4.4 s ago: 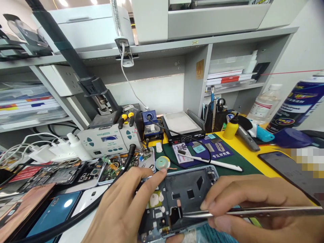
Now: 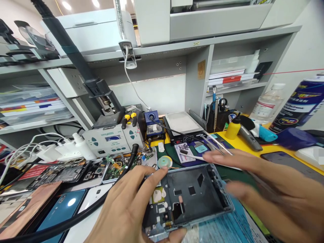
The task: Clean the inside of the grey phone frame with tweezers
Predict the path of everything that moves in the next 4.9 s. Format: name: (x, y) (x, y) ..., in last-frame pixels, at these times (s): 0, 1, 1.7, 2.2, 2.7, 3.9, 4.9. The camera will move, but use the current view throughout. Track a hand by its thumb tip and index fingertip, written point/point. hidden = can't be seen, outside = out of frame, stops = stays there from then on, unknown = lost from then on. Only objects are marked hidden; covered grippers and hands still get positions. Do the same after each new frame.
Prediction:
grey phone frame: (185, 200) (185, 204) (190, 207) (191, 210) stops
metal tweezers: (251, 177) hidden (274, 176) (240, 198) hidden (234, 216) (239, 218)
left hand: (168, 218)/(164, 169) (177, 202)/(166, 160) (172, 227)/(171, 179) (170, 229)/(170, 182) (174, 232)/(172, 185) (180, 219)/(176, 181) (175, 228)/(173, 184)

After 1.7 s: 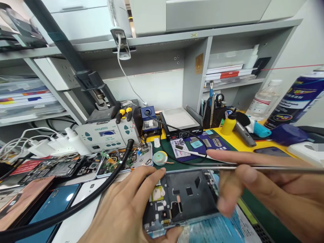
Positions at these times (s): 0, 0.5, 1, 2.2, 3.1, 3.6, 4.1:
metal tweezers: (263, 169) (230, 191) hidden (223, 208) (228, 209) (232, 212) (231, 214)
left hand: (164, 219)/(164, 173) (163, 222)/(163, 176) (166, 224)/(165, 179) (173, 212)/(169, 175) (167, 220)/(167, 178) stops
right hand: (229, 178)/(211, 160) (204, 201)/(198, 205) unknown

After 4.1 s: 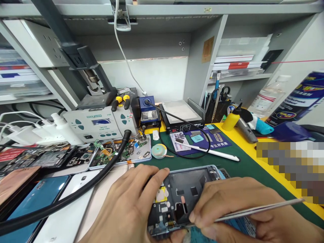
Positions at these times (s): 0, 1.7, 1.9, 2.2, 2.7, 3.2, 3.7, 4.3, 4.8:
metal tweezers: (241, 213) (251, 225) (250, 224) (251, 220) (250, 221) (247, 217) (246, 218) (237, 206) (238, 207)
right hand: (207, 236)/(202, 225) (206, 242)/(202, 232) (207, 242)/(203, 237) (211, 242)/(205, 231) outside/(203, 233) (207, 239)/(202, 234) (209, 228)/(206, 225) (205, 220)/(200, 222) (206, 222)/(202, 220)

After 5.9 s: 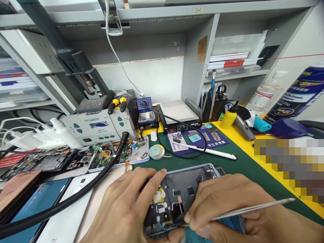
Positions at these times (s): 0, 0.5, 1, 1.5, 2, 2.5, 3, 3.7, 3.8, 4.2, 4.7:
grey phone frame: (181, 198) (181, 197) (181, 197) (181, 197) (181, 197) (181, 197) (181, 197) (181, 198) (181, 197) (184, 196) (184, 182)
metal tweezers: (234, 213) (229, 212) (224, 203) (224, 202) (224, 201) (223, 202) (222, 202) (223, 198) (221, 192) (252, 178) (231, 195)
left hand: (166, 217)/(163, 174) (165, 214)/(167, 173) (161, 215)/(165, 173) (160, 216)/(166, 173) (161, 220)/(164, 173) (165, 220)/(166, 173) (162, 216)/(166, 174) (161, 220)/(165, 175) (159, 219)/(164, 174) (159, 218)/(163, 171) (157, 197)/(134, 140)
right hand: (200, 234)/(196, 229) (200, 225)/(193, 234) (196, 216)/(193, 224) (199, 216)/(194, 221) (194, 211)/(190, 219) (197, 217)/(192, 219) (194, 215)/(191, 225) (198, 213)/(194, 225) (199, 208)/(195, 217) (202, 178)/(195, 177) (202, 204)/(196, 165)

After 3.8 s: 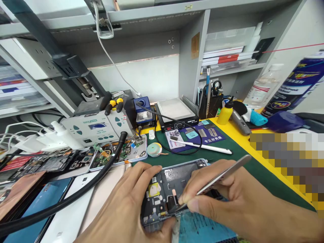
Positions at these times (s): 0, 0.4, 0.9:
grey phone frame: (177, 191) (180, 190) (176, 176)
metal tweezers: (211, 184) (237, 169) (221, 186)
left hand: (157, 211)/(160, 169) (157, 211)/(159, 167) (152, 190)/(127, 138)
right hand: (190, 199)/(186, 207) (193, 172)/(186, 171) (195, 196)/(188, 160)

